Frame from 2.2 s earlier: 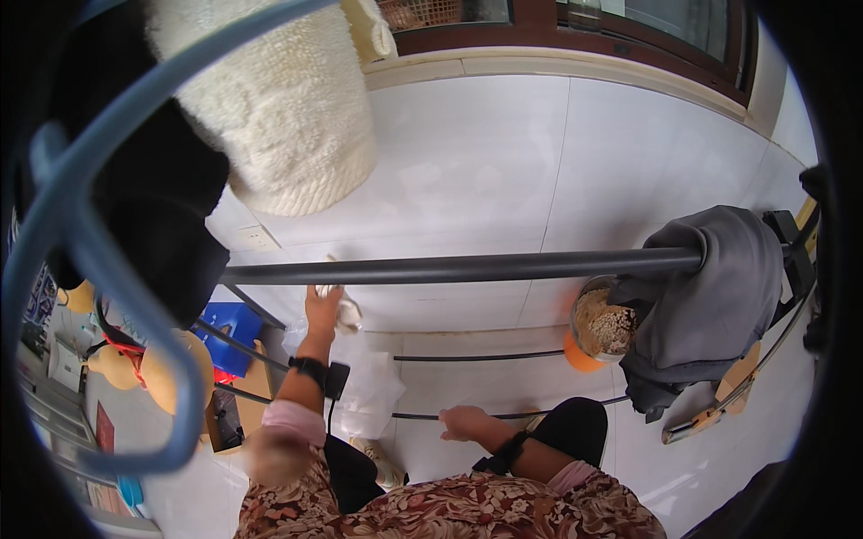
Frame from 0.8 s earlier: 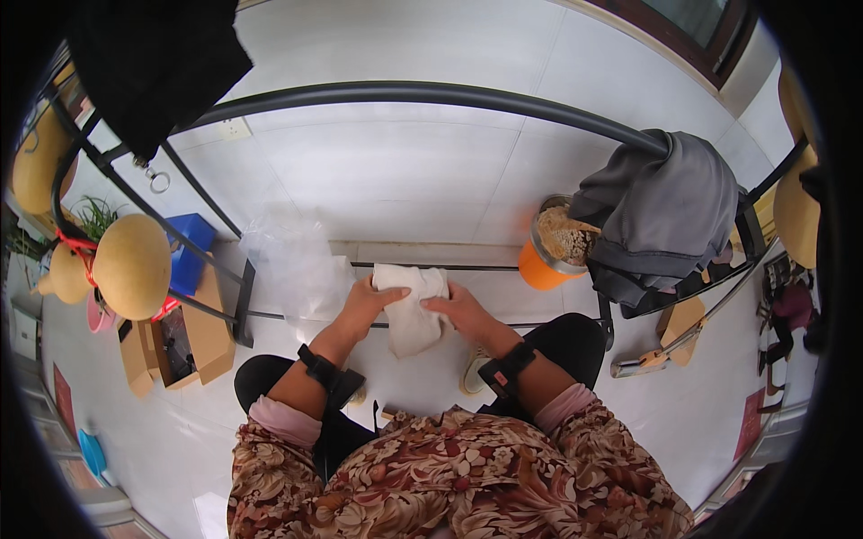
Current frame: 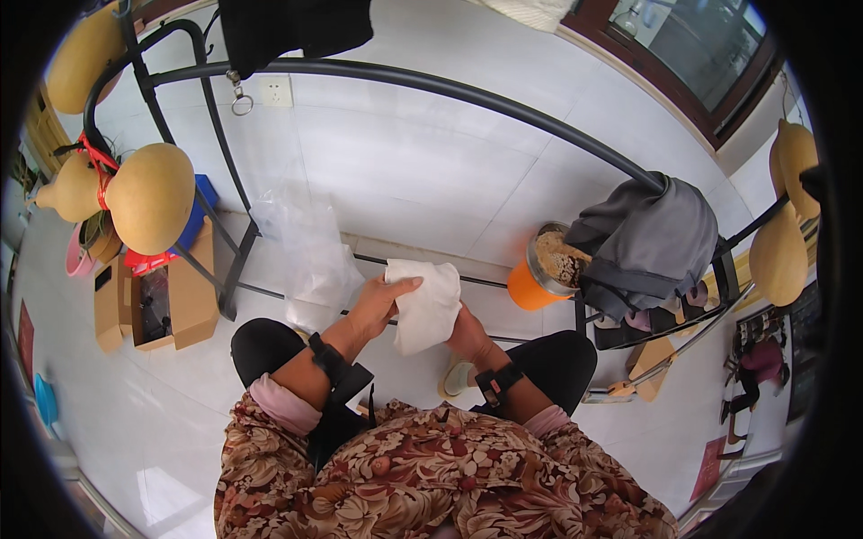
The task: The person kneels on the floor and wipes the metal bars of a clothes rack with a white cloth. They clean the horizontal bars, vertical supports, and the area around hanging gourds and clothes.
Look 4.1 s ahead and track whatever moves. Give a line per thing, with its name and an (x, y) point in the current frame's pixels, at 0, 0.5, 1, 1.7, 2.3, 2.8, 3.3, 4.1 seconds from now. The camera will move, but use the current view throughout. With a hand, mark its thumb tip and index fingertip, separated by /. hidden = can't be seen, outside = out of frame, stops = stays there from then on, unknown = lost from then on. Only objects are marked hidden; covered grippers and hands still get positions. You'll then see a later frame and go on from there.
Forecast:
white cloth: (426, 303) (424, 303) (427, 298) (436, 303) (435, 302) (415, 285) (466, 336) (372, 318)
left hand: (417, 279)/(417, 275) (416, 280)/(417, 281) (422, 280)/(416, 274) (425, 287)/(424, 277) (423, 288)/(424, 277) (390, 263)/(382, 259) (394, 322)/(395, 321) (405, 385)/(408, 379)
right hand: (451, 295)/(427, 290) (436, 304)/(424, 292) (434, 317)/(428, 305) (463, 280)/(442, 276) (462, 273)/(432, 278) (421, 284)/(406, 277) (463, 330)/(473, 331) (380, 324)/(375, 311)

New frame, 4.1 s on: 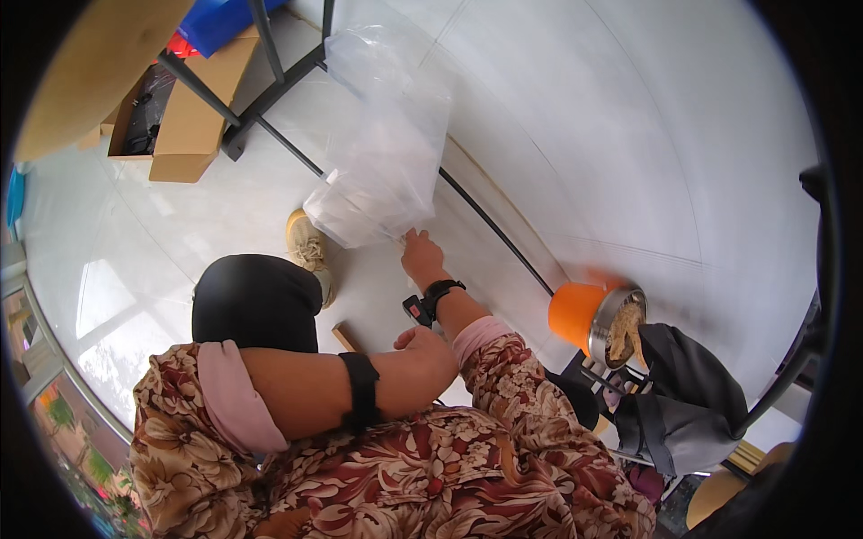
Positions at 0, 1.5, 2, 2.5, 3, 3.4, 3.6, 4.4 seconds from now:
white cloth: (405, 239) (452, 285) (436, 271) (449, 281) (469, 174) (504, 230) (527, 254) (489, 214)
left hand: (411, 384)/(416, 372) (418, 367)/(417, 359) (420, 365)/(417, 357) (416, 363)/(417, 354) (416, 375)/(418, 355) (407, 392)/(417, 358) (410, 390)/(420, 357) (412, 377)/(417, 362)
right hand: (410, 253)/(412, 232) (457, 299)/(463, 281) (440, 284)/(447, 267) (456, 289)/(456, 273) (474, 196)/(482, 171) (508, 245)/(513, 225) (526, 268)/(529, 250) (496, 234)/(499, 210)

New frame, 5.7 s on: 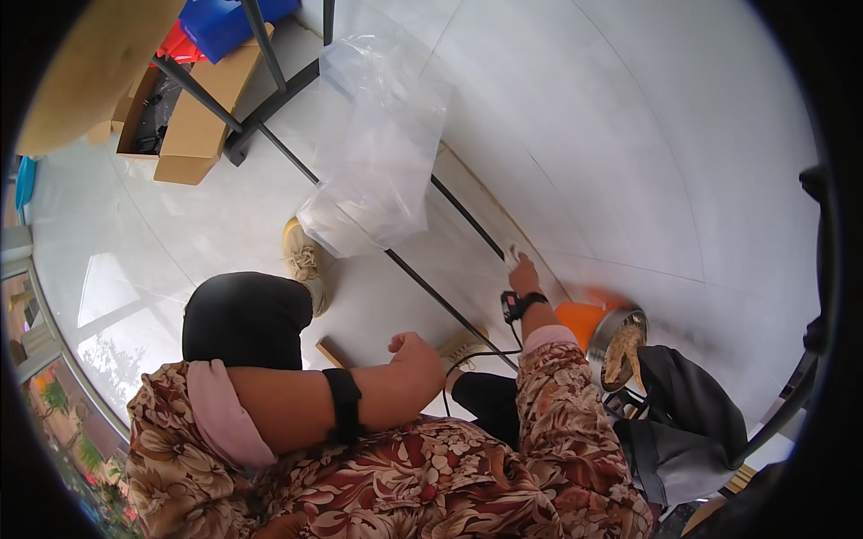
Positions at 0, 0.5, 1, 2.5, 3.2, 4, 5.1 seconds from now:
white cloth: (512, 256) (510, 318) (478, 231) (461, 211) (517, 260) (396, 207) (633, 314)
clear plastic bag with white contents: (378, 152) (378, 152) (378, 152) (378, 152) (378, 152) (380, 142) (542, 238)
left hand: (404, 391)/(408, 375) (403, 391)/(409, 372) (408, 393)/(407, 383) (404, 394)/(405, 381) (403, 392)/(405, 379) (401, 388)/(412, 371) (421, 349)/(425, 342)
right hand: (516, 269)/(518, 252) (519, 305)/(514, 302) (484, 234)/(478, 227) (459, 231)/(471, 205) (511, 269)/(522, 258) (406, 197)/(394, 184) (645, 315)/(638, 282)

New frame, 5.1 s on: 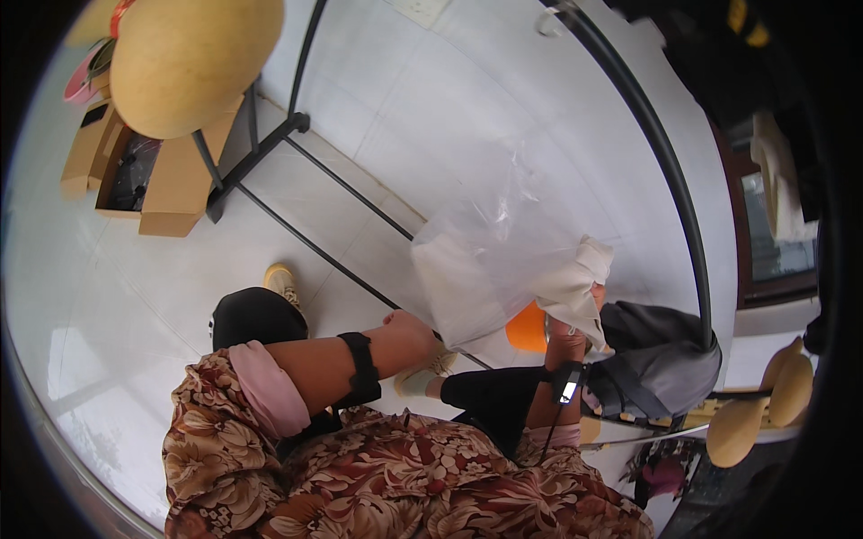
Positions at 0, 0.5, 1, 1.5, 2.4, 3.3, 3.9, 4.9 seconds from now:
white cloth: (576, 286) (580, 323) (573, 333) (579, 325) (493, 239) (442, 242) hidden hidden
clear plastic bag with white contents: (488, 256) (528, 289) (518, 301) (533, 289) stops
right hand: (586, 283)/(573, 260) (595, 325)/(587, 312) (585, 332)/(583, 328) (592, 326)/(588, 320) (507, 239)/(496, 218) (441, 246)/(443, 242) (344, 181)/(346, 176) (371, 211)/(360, 200)

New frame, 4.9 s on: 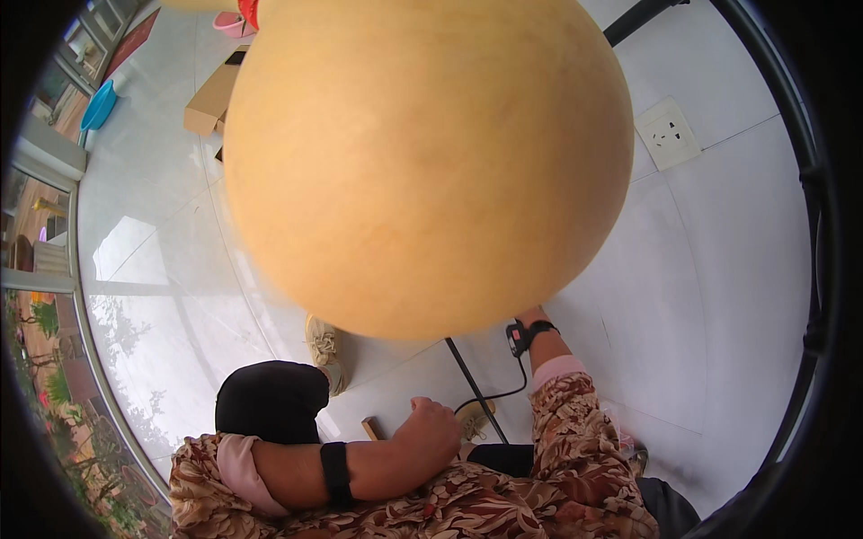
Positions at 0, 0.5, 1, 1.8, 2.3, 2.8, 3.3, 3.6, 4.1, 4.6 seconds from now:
white cloth: hidden (484, 309) hidden hidden hidden hidden (462, 380) (470, 389) (396, 256) (423, 308)
left hand: (440, 443)/(438, 427) (437, 439)/(434, 424) (421, 433)/(416, 418) (414, 425)/(411, 408) (421, 428)/(417, 411) (428, 442)/(427, 425) (408, 469)/(427, 442) (412, 469)/(430, 438) (420, 449)/(417, 432) (420, 458)/(422, 438)
right hand: (505, 301)/(499, 284) (485, 299)/(482, 284) (417, 254)/(420, 237) (392, 220)/(398, 206) (398, 235)/(406, 222) (412, 288)/(421, 274) (456, 377)/(469, 368) (463, 382)/(479, 378) (396, 261)/(407, 243) (422, 311)/(429, 288)

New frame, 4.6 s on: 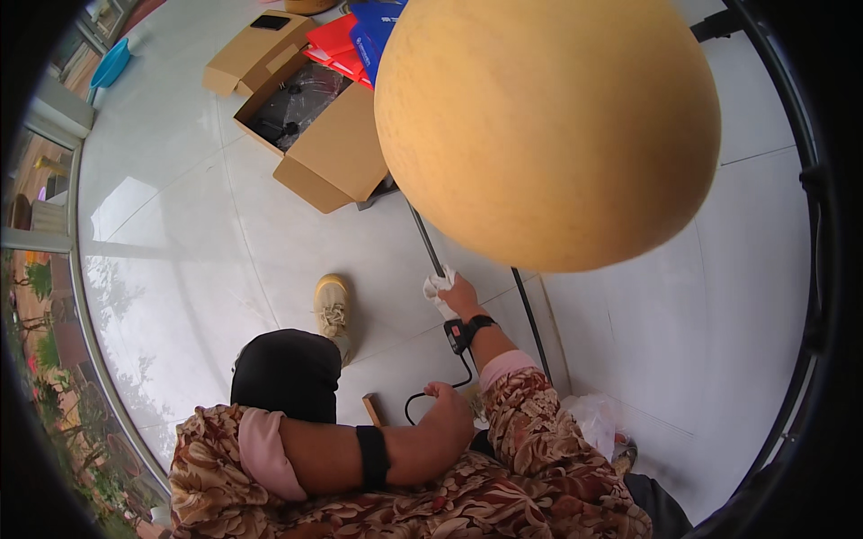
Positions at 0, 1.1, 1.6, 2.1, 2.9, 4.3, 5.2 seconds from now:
white cloth: (440, 288) (531, 317) (526, 313) (520, 309) (448, 252) (453, 317) (429, 272)
left hand: (441, 441)/(443, 420) (442, 430)/(442, 414) (443, 423)/(441, 408) (444, 428)/(444, 413) (440, 434)/(442, 418) (445, 426)/(444, 410) (441, 433)/(442, 416)
right hand: (438, 291)/(447, 269) (522, 319)/(533, 316) (493, 243)/(500, 240) (516, 311)/(525, 306) (446, 248)/(455, 239) (453, 328)/(457, 318) (439, 275)/(444, 265)

